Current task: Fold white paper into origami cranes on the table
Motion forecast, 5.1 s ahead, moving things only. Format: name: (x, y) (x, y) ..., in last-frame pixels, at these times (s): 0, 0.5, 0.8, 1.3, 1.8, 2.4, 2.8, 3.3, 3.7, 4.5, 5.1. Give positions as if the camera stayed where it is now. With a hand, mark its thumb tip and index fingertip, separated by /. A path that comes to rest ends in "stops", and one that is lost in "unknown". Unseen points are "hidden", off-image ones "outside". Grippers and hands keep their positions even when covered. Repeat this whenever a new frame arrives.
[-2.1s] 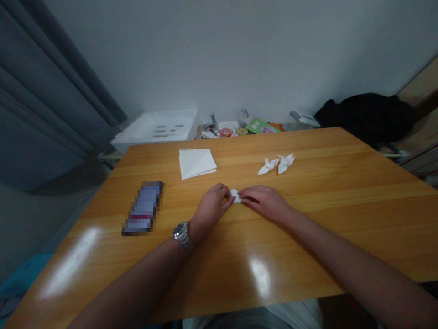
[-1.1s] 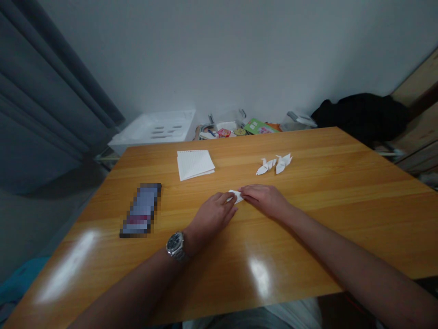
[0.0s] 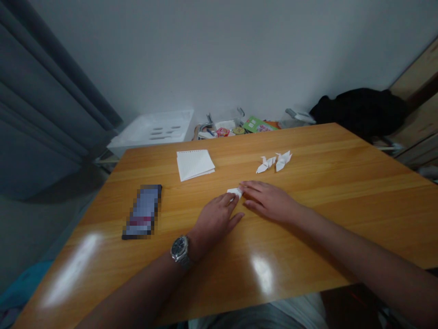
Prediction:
left hand: (243, 215)/(241, 198) (241, 214)/(240, 199) (241, 215)/(240, 200) (241, 215)/(240, 199) (242, 213)/(241, 197) (242, 214)/(240, 197) (242, 213)/(241, 197) (238, 208)/(241, 198) (235, 207)/(239, 198) (241, 215)/(241, 198) (241, 216)/(241, 199)
right hand: (247, 202)/(238, 190) (250, 203)/(240, 189) (251, 200)/(242, 189) (254, 194)/(245, 185) (253, 194)/(245, 187) (254, 193)/(247, 186) (251, 201)/(242, 189) (252, 199)/(243, 188) (254, 195)/(245, 185) (248, 208)/(239, 191) (250, 205)/(239, 192)

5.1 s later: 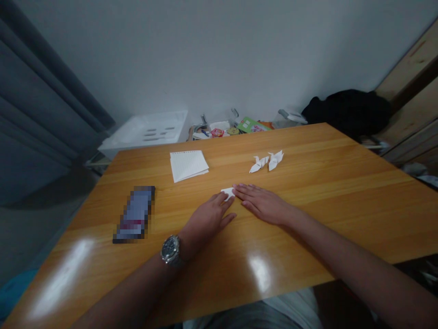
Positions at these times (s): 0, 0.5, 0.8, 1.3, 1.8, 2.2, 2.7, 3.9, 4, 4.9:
left hand: (235, 216)/(235, 199) (237, 219)/(233, 199) (237, 219)/(234, 199) (233, 210)/(233, 193) (232, 209)/(232, 194) (230, 209)/(233, 195) (229, 211)/(233, 195) (231, 218)/(237, 202) (231, 217)/(237, 202) (225, 200)/(225, 192)
right hand: (243, 204)/(233, 192) (245, 202)/(236, 188) (246, 199)/(237, 186) (243, 206)/(234, 193) (242, 204)/(234, 197) (239, 187)/(234, 181) (234, 190)/(231, 183) stops

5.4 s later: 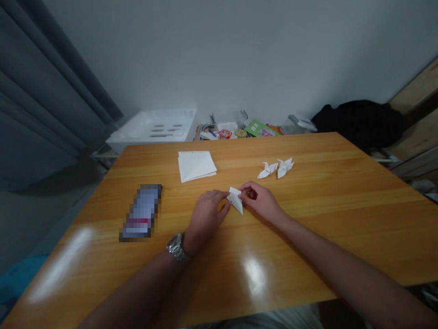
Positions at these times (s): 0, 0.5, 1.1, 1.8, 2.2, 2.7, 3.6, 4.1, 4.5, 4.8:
partly folded white origami paper: (235, 198) (239, 201) (238, 199) (237, 201) (233, 204) stops
left hand: (230, 203)/(230, 197) (237, 219)/(240, 203) (235, 218)/(240, 201) (233, 201)/(228, 193) (235, 203)/(232, 202) (235, 202)/(234, 203) (234, 201)/(234, 200) (232, 202)/(234, 202) (234, 200)/(233, 199) (233, 200)/(232, 198)
right hand: (241, 196)/(240, 192) (242, 196)/(240, 191) (243, 196)/(239, 192) (242, 196)/(240, 193) (238, 200)/(237, 196) (238, 201)/(238, 200) stops

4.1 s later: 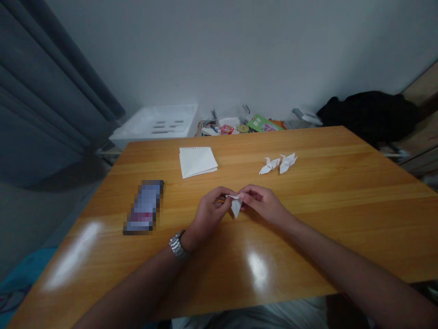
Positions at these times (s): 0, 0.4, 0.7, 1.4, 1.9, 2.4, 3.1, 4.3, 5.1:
left hand: (233, 197)/(235, 197) (234, 196)/(234, 195) (233, 195)/(232, 193) (234, 197)/(233, 197) (236, 197)/(233, 199) (237, 199)/(233, 201) (233, 194)/(232, 197) (233, 205)/(236, 196) (236, 208)/(238, 196)

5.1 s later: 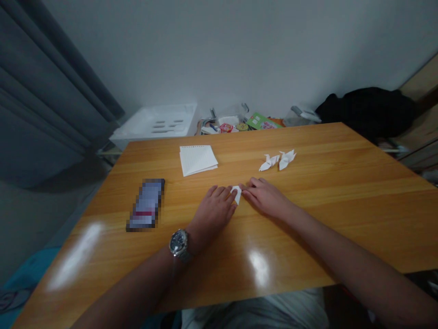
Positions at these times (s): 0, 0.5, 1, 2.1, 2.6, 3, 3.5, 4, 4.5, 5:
left hand: (237, 205)/(238, 192) (238, 206)/(240, 193) (237, 205)/(239, 194) (238, 202)/(235, 193) (238, 202)/(235, 185) (236, 202)/(235, 185) (230, 191)/(228, 191) (229, 194)/(230, 185) (229, 196)/(231, 186) (230, 197)/(234, 189)

